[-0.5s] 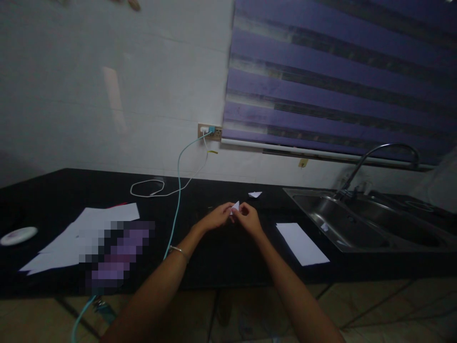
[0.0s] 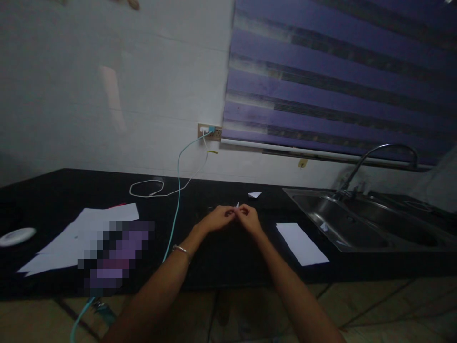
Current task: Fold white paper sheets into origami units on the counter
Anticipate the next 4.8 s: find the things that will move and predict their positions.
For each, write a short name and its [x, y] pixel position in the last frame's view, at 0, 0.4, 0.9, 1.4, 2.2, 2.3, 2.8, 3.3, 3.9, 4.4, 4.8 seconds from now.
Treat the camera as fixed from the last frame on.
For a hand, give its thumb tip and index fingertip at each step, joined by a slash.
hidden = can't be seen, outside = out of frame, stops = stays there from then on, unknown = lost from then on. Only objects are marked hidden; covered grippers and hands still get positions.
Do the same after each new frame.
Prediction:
left hand: [235, 214]/[239, 212] [235, 210]/[237, 211] [235, 211]/[234, 211] [235, 213]/[235, 210] [233, 211]/[232, 217] [233, 210]/[232, 216] [236, 210]/[237, 212] [234, 211]/[231, 217] [234, 207]/[235, 208] [236, 211]/[236, 218] [236, 211]/[237, 220]
right hand: [234, 209]/[236, 213] [233, 212]/[235, 212] [233, 213]/[234, 212] [235, 211]/[237, 210] [234, 212]/[237, 213] [235, 210]/[238, 215] [236, 210]/[237, 214] [235, 211]/[235, 214] [237, 209]/[233, 207] [234, 212]/[232, 203] [232, 212]/[231, 211]

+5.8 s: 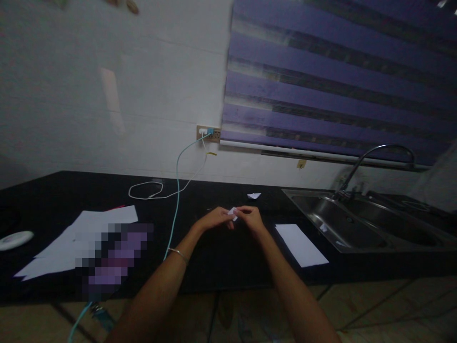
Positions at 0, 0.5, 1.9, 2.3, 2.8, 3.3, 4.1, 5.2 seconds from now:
left hand: [236, 216]/[235, 226] [235, 213]/[234, 224] [235, 207]/[230, 204] [235, 205]/[228, 202] [235, 211]/[232, 203] [236, 215]/[234, 208] [235, 208]/[231, 204] [231, 205]/[230, 216]
right hand: [235, 211]/[235, 210] [235, 210]/[234, 212] [240, 204]/[240, 204] [240, 204]/[240, 204] [239, 208]/[238, 203] [239, 212]/[237, 206] [235, 211]/[237, 206] [232, 215]/[230, 209]

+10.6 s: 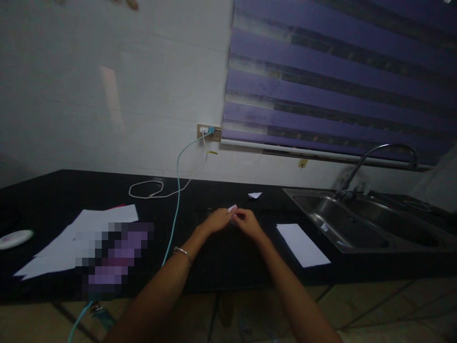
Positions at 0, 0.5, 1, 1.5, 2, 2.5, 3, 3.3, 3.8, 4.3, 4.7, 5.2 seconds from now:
small folded white paper origami unit: [233, 211] [233, 213] [244, 205] [253, 197] stops
left hand: [237, 208]/[233, 222] [237, 216]/[235, 215] [235, 205]/[232, 220] [236, 203]/[230, 219] [236, 203]/[230, 218] [235, 202]/[230, 218] [236, 202]/[230, 218] [236, 202]/[230, 218] [235, 202]/[230, 219] [235, 202]/[230, 219] [236, 203]/[230, 218] [232, 212]/[228, 212]
right hand: [232, 216]/[229, 216] [234, 216]/[231, 218] [247, 206]/[244, 205] [258, 200]/[255, 200] [259, 199]/[254, 198] [260, 200]/[256, 199] [258, 201]/[258, 202] [257, 200]/[258, 202] [257, 200]/[258, 201] [256, 198]/[258, 200] [250, 189]/[254, 194] [275, 222]/[276, 222]

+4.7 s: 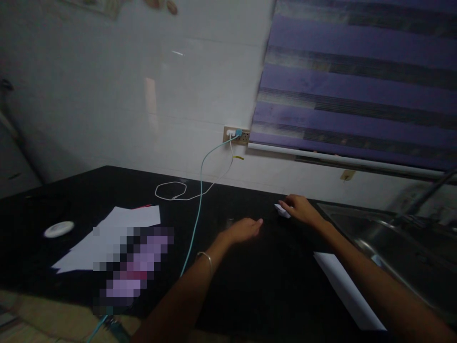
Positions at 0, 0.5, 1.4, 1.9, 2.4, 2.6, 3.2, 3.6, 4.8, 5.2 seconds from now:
rectangular white paper sheet: [346, 289] [346, 289] [346, 289] [345, 286] [347, 288] [348, 289] [349, 297] [348, 299] [370, 307] [370, 290]
left hand: [264, 219]/[255, 236] [259, 230]/[253, 228] [209, 224]/[199, 217] [251, 241]/[241, 229] [269, 256]/[262, 241] [269, 256]/[262, 241] [268, 256]/[261, 241] [267, 256]/[262, 243] [269, 257]/[263, 247] [269, 253]/[263, 247]
right hand: [280, 203]/[285, 209] [313, 251]/[313, 250] [336, 283]/[334, 277] [325, 279]/[324, 269] [328, 282]/[325, 284] [331, 285]/[327, 282] [332, 282]/[329, 276] [334, 280]/[339, 282] [339, 274]/[337, 280] [351, 250]/[352, 251]

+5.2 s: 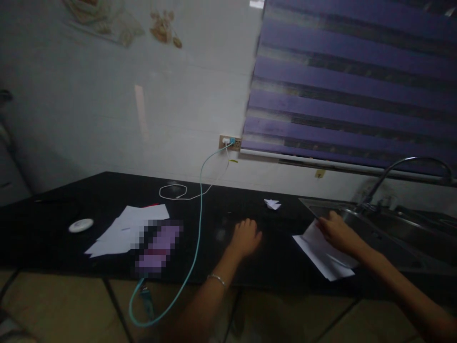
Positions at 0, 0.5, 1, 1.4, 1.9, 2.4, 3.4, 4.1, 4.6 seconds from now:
rectangular white paper sheet: [326, 246] [292, 205] [251, 225] [253, 239] [249, 225] [245, 222] [248, 222] [250, 218] [253, 213]
left hand: [260, 233]/[255, 230] [250, 215]/[251, 221] [240, 210]/[254, 215] [248, 219]/[256, 227] [252, 216]/[251, 213] [252, 214]/[243, 206] [248, 212]/[242, 207] [243, 209]/[237, 204] [240, 206]/[234, 204]
right hand: [317, 225]/[319, 227] [305, 187]/[302, 193] [259, 209]/[255, 211] [254, 215]/[252, 220] [265, 207]/[258, 207] [254, 215]/[251, 216] [256, 215]/[254, 220] [267, 212]/[267, 212] [279, 210]/[278, 209]

